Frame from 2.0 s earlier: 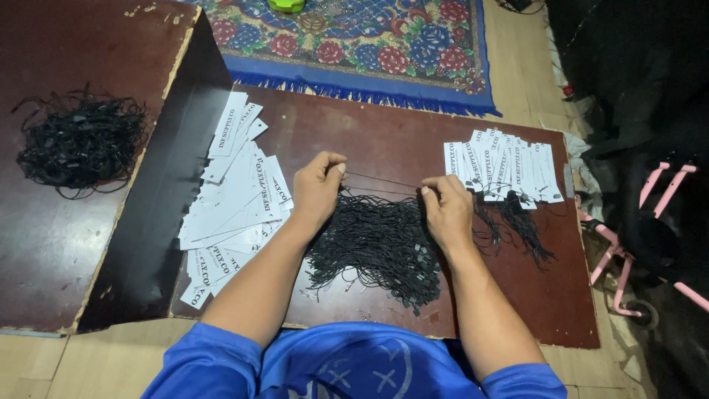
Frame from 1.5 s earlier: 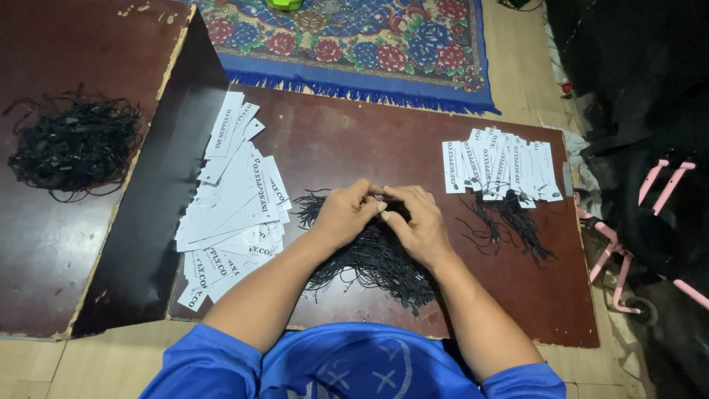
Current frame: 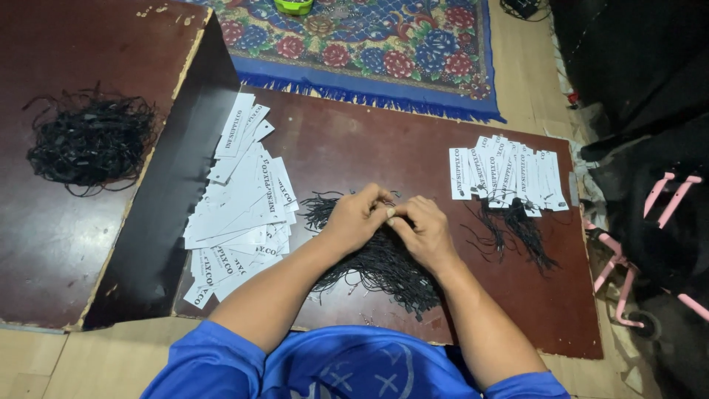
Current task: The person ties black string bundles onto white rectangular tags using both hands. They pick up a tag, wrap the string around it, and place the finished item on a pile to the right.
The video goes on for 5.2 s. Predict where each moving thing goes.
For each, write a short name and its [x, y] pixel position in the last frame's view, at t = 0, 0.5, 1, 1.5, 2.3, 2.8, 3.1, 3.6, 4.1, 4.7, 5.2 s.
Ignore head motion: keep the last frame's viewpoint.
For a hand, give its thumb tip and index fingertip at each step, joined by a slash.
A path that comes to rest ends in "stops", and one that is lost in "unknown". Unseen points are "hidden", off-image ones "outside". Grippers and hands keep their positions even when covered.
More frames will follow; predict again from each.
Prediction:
black string loop: [392, 206] [401, 208] [401, 208] [400, 208] [402, 208] [404, 206] [404, 207] [403, 208] [404, 207] [411, 210] [398, 216]
white printed tag: hidden hidden hidden hidden [265, 121] [255, 127] [250, 131] [373, 172] [387, 181] [399, 198] [366, 199]
left hand: [388, 210]/[390, 201] [349, 169]/[346, 166] [259, 153]/[237, 144] [238, 152]/[238, 152] [250, 140]/[254, 131] [241, 162]/[241, 162] [240, 148]/[236, 153] [348, 176]/[356, 163] [363, 176]/[371, 159] [403, 200]/[406, 175] [376, 185]/[368, 181]
right hand: [390, 217]/[391, 216] [404, 207]/[402, 206] [404, 206]/[404, 207] [403, 206]/[403, 208] [404, 206]/[403, 208] [404, 205]/[405, 207] [405, 204]/[404, 207] [406, 206]/[407, 206] [407, 205]/[408, 203] [407, 210]/[410, 214] [397, 214]/[399, 218]

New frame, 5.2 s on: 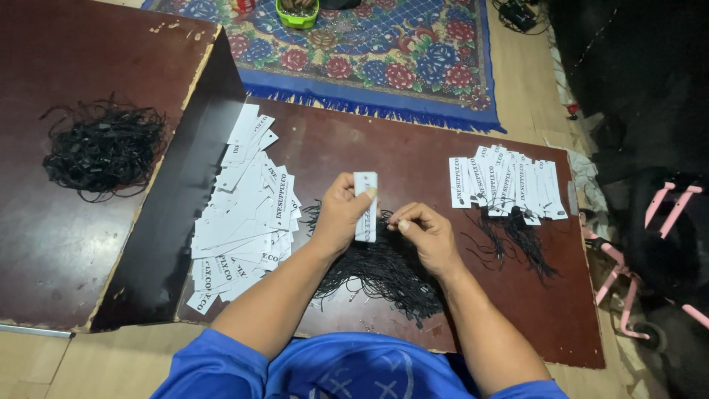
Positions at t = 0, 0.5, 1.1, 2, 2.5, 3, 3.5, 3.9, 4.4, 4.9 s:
black string loop: [398, 224] [402, 216] [407, 216] [401, 218] [402, 223] [401, 223] [398, 222] [393, 198] [400, 197] [505, 215]
white printed tag: [366, 206] [376, 217] [397, 220] [382, 243] [390, 251] [388, 249] [382, 245] [426, 186] [466, 169] [535, 163]
left hand: [376, 193]/[368, 190] [377, 207]/[390, 189] [392, 220]/[409, 210] [393, 215]/[399, 217] [390, 220]/[393, 222] [391, 219]/[391, 222] [389, 215]/[390, 224] [356, 186]/[356, 187] [348, 178]/[344, 181] [416, 283]/[434, 265]
right hand: [397, 222]/[399, 226] [406, 214]/[404, 217] [407, 214]/[406, 216] [400, 220]/[403, 224] [396, 224]/[398, 228] [397, 223]/[398, 225] [399, 224]/[395, 216] [423, 207]/[422, 209] [450, 193]/[449, 195] [517, 192]/[523, 191]

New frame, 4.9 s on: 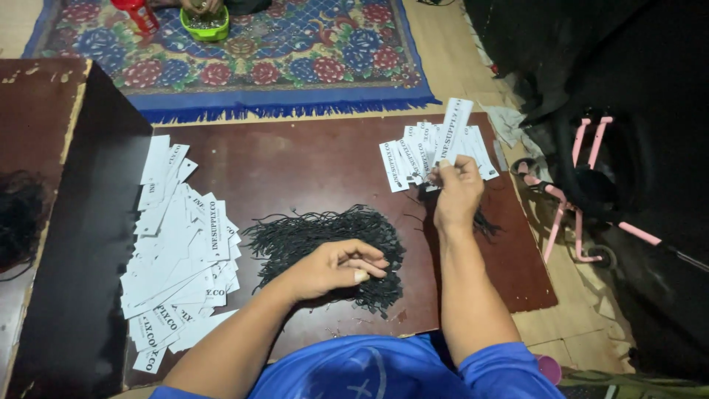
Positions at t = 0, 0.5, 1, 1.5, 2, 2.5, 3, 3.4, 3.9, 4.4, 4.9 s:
white printed tag: [452, 133] [468, 149] [464, 153] stops
black string loop: hidden hidden hidden hidden [346, 207] [345, 205] [333, 196] [328, 194] [327, 197] [324, 198] [331, 203]
left hand: [366, 278]/[381, 256] [290, 196]/[293, 186] [295, 200]/[299, 193] [297, 202]/[302, 196] [324, 216]/[326, 204] [329, 220]/[332, 208] [287, 193]/[292, 187] [272, 189]/[276, 183] [275, 189]/[278, 186] [272, 190]/[276, 183] [303, 203]/[309, 193]
right hand: [444, 164]/[448, 162] [463, 164]/[479, 155] [369, 202]/[367, 197] [370, 206]/[377, 206] [368, 199]/[366, 196] [364, 198]/[363, 196] [377, 188]/[374, 186] [379, 185]/[377, 183] [375, 191]/[373, 188] [370, 194]/[368, 191] [354, 197]/[352, 194]

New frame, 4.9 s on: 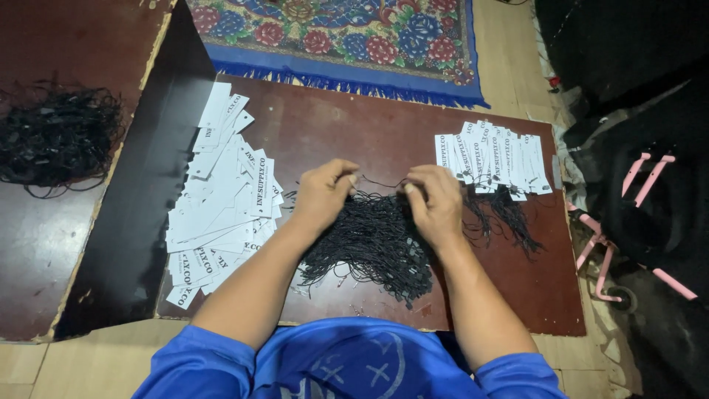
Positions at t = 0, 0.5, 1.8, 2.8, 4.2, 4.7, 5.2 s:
black string loop: [381, 184] [384, 190] [388, 190] [389, 189] [391, 192] [390, 194] [396, 192]
white printed tag: hidden hidden hidden hidden [261, 159] [356, 186] [374, 208]
left hand: [354, 178]/[362, 170] [375, 201]/[384, 185] [380, 202]/[384, 189] [347, 168]/[349, 164] [257, 158]/[256, 154] [356, 172]/[368, 166] [377, 199]/[383, 182]
right hand: [406, 183]/[405, 179] [377, 205]/[379, 202] [380, 206]/[382, 209] [391, 192]/[389, 192] [393, 192]/[393, 193] [392, 194]/[390, 195] [392, 196]/[393, 200]

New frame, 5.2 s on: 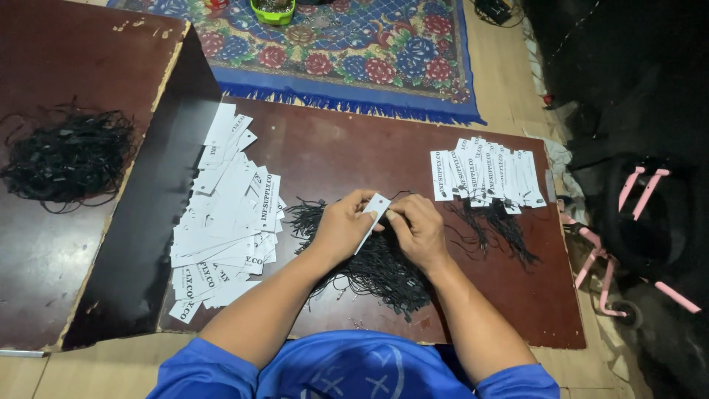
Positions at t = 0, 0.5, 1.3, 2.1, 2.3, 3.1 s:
white printed tag: [371, 222] [373, 229] [384, 217] [373, 244] stops
left hand: [373, 213]/[379, 197] [376, 219]/[382, 202] [384, 224]/[386, 210] [377, 215]/[379, 217] [376, 212]/[378, 215] [375, 214]/[375, 220]

